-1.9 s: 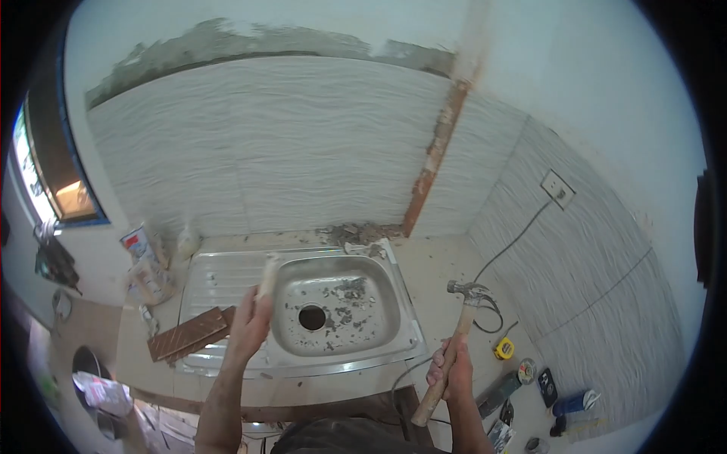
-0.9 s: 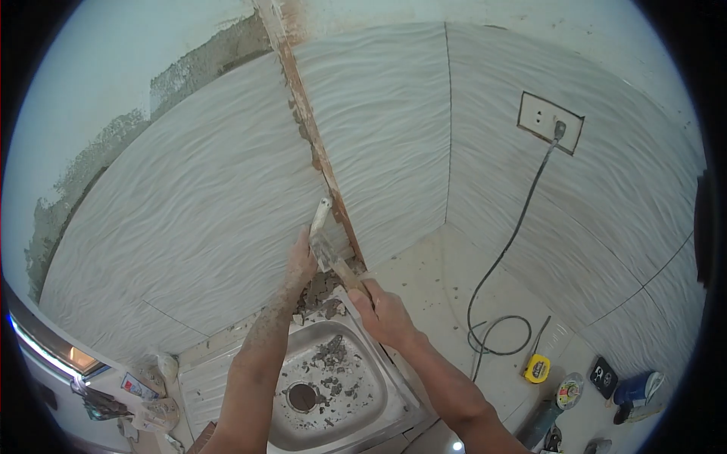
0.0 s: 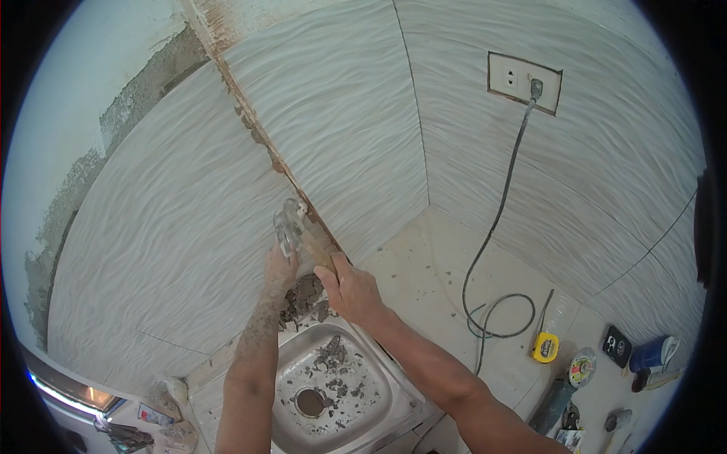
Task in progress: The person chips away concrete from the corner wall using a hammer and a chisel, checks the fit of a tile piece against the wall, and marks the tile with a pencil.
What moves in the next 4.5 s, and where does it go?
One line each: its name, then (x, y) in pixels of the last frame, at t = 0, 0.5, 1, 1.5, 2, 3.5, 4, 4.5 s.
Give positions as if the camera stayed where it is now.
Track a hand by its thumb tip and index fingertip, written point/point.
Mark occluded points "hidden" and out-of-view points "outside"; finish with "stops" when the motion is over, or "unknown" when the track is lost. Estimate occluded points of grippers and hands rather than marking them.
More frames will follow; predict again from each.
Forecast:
claw hammer with wooden handle: (315, 250) (302, 257) (314, 251) (303, 267) (308, 263) (313, 257) (314, 255) (310, 265)
left hand: (294, 242)/(287, 235) (289, 246)/(284, 243) (290, 251)/(280, 234) (290, 259)/(283, 247) (299, 253)/(295, 246) (298, 252)/(294, 251) (296, 251)/(292, 249) (293, 255)/(286, 249)
right hand: (322, 267)/(333, 266) (310, 275)/(321, 274) (319, 272)/(329, 272) (314, 286)/(323, 283) (321, 276)/(333, 276) (320, 276)/(332, 276) (322, 275)/(333, 275) (317, 281)/(328, 280)

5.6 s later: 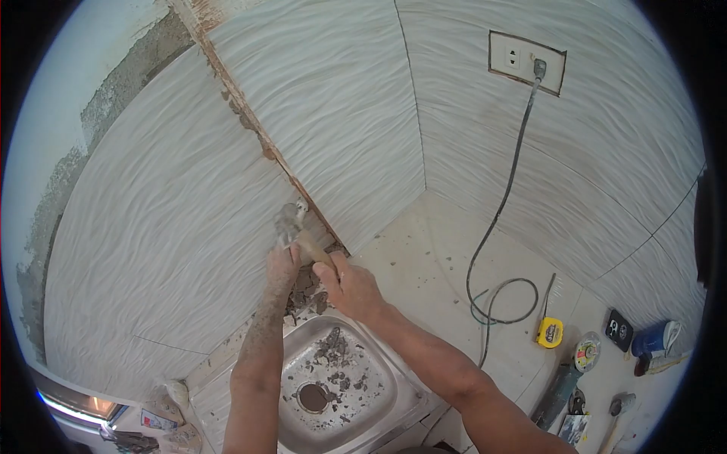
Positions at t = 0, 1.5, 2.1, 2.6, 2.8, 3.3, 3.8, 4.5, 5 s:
claw hammer with wooden handle: (311, 246) (321, 250) (315, 254) (318, 248) (322, 248) (314, 264) (317, 265) (320, 264) (323, 263)
white-handled chisel: (299, 212) (302, 214) (293, 216) (297, 213) (299, 215) (300, 231) (307, 231) (307, 232) (314, 229)
left hand: (296, 245)/(287, 237) (297, 247)/(287, 241) (293, 252)/(284, 244) (298, 245)/(292, 243) (301, 248)/(295, 245) (312, 242)/(313, 244) (319, 240)/(318, 244) (323, 245)/(308, 241) (329, 243)/(318, 237)
right hand: (321, 266)/(332, 266) (327, 271)/(338, 273) (324, 274)/(336, 274) (327, 269)/(338, 268) (329, 268)/(342, 267) (324, 279)/(338, 275) (331, 275)/(345, 268) stops

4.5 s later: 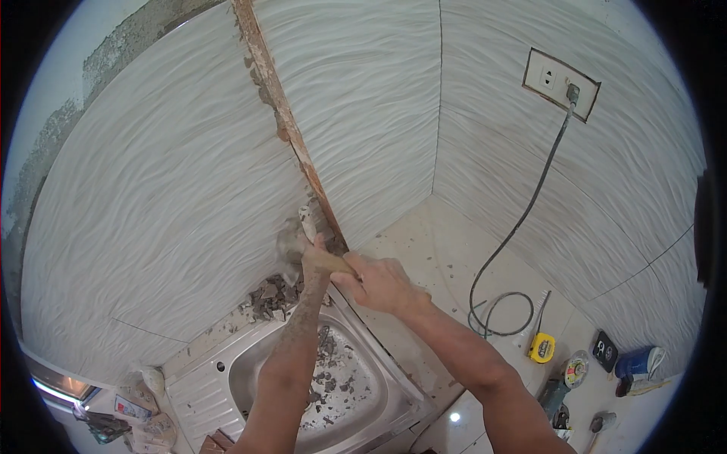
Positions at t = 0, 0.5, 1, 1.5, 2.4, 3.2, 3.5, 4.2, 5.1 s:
claw hammer with wooden handle: (325, 260) (329, 259) (324, 258) (321, 257) (324, 260) (329, 247) (332, 249) (252, 150) (262, 151)
white-handled chisel: (308, 224) (315, 221) (307, 221) (307, 221) (305, 219) (306, 214) (313, 211) (246, 128) (248, 132)
left hand: (323, 239)/(307, 233) (331, 237)/(317, 230) (320, 237)/(306, 231) (323, 238)/(315, 235) (316, 234)/(308, 233) (306, 251)/(300, 238) (306, 247)/(298, 233) (242, 147)/(241, 156) (243, 152)/(238, 154)
right hand: (339, 274)/(351, 265) (340, 275)/(355, 266) (336, 274)/(350, 264) (335, 273)/(350, 268) (338, 276)/(351, 268) (340, 268)/(350, 265) (342, 270)/(352, 269) (242, 181)/(271, 195) (255, 164)/(286, 167)

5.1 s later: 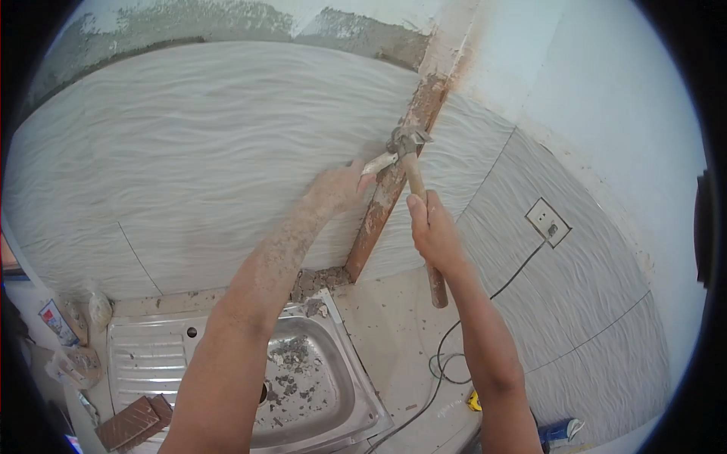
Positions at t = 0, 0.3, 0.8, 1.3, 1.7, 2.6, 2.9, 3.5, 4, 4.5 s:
claw hammer with wooden handle: (417, 191) (415, 196) (419, 195) (415, 201) (435, 189) (423, 193) (419, 187) (420, 183) (417, 186) (412, 191)

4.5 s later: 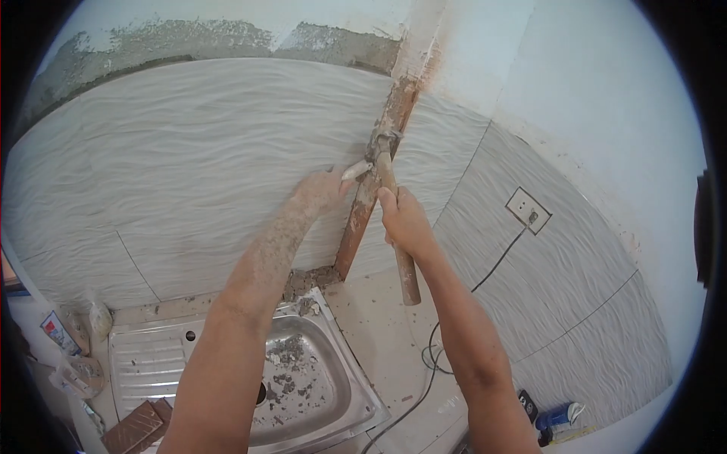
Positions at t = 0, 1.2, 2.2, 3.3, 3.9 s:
claw hammer with wooden handle: (389, 187) (389, 197) (395, 196) (399, 198) (391, 203)
right hand: (385, 187)/(389, 202) (383, 201)/(389, 209) (390, 202)/(392, 210) (393, 206)/(394, 214) (385, 208)/(390, 215)

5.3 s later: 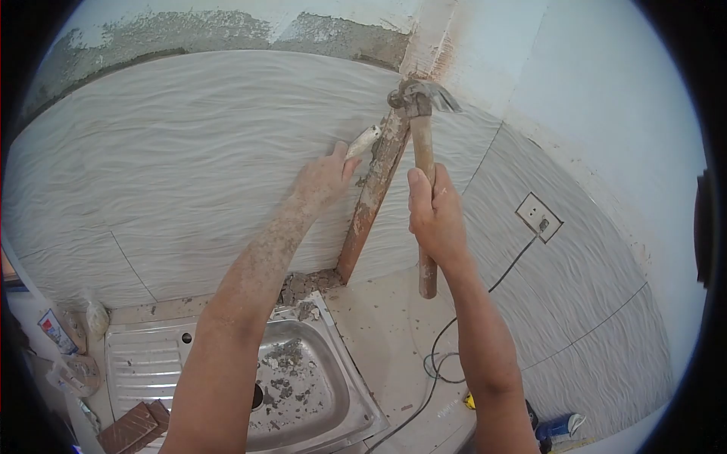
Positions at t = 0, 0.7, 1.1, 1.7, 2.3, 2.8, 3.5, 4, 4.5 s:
claw hammer with wooden handle: (425, 165) (413, 181) (404, 192) (423, 168) (413, 169) (411, 169) (418, 162) (403, 183) (402, 190)
white-handled chisel: (362, 142) (368, 151) (368, 157) (367, 137) (371, 141) (369, 142) (367, 143) (365, 147) (364, 152)
right hand: (414, 177)/(414, 185) (401, 193)/(404, 198) (400, 196)/(406, 202) (415, 174)/(416, 185) (407, 172)/(411, 183) (404, 172)/(409, 180) (408, 168)/(410, 179) (397, 189)/(401, 196) (397, 196)/(404, 199)

